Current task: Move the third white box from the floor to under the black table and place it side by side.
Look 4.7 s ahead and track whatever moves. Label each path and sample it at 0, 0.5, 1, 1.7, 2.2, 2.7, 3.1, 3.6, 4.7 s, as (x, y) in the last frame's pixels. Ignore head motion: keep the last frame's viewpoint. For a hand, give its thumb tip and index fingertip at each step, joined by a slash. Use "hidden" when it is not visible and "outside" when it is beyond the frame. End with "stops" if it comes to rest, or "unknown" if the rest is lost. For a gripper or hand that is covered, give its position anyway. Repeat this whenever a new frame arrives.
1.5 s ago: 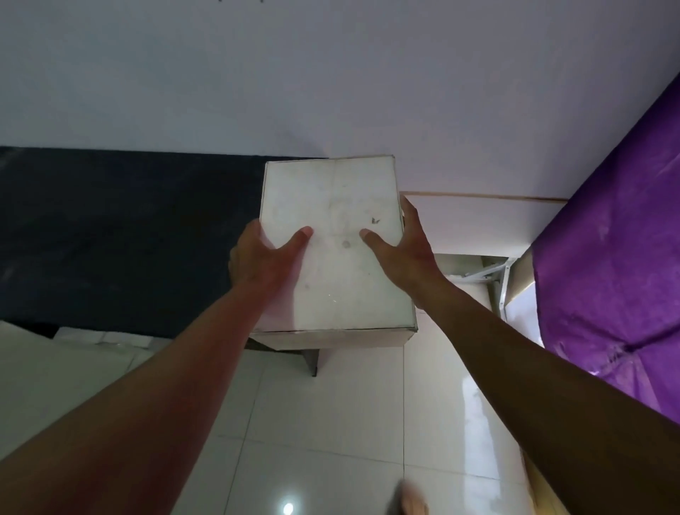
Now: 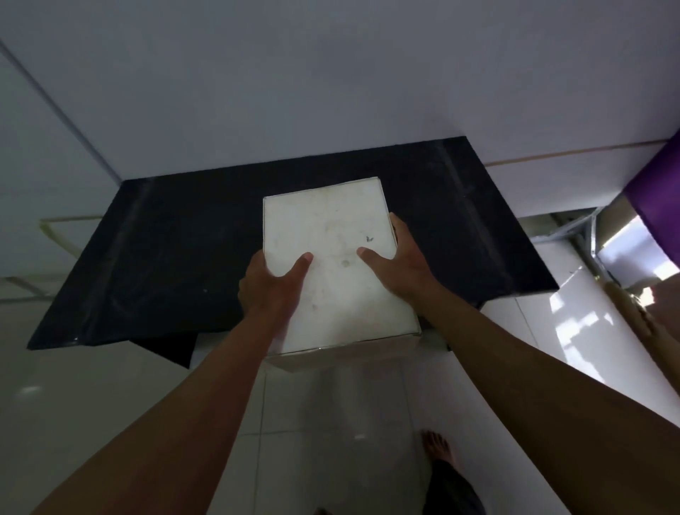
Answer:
white cardboard box: (336, 268) (264, 351) (234, 433) (292, 406) (320, 389) (325, 388) (322, 391) (319, 393) (315, 339)
left hand: (309, 250)/(279, 253) (227, 338)/(204, 333) (199, 417)/(181, 410) (274, 396)/(258, 392) (308, 382)/(295, 381) (314, 384)/(301, 380) (311, 389)/(294, 380) (310, 435)/(310, 398) (305, 362)/(308, 348)
right hand: (359, 250)/(386, 214) (288, 332)/(322, 287) (254, 415)/(290, 371) (309, 397)/(331, 371) (332, 384)/(346, 365) (336, 384)/(349, 366) (331, 389)/(343, 369) (324, 431)/(325, 397) (322, 360)/(320, 343)

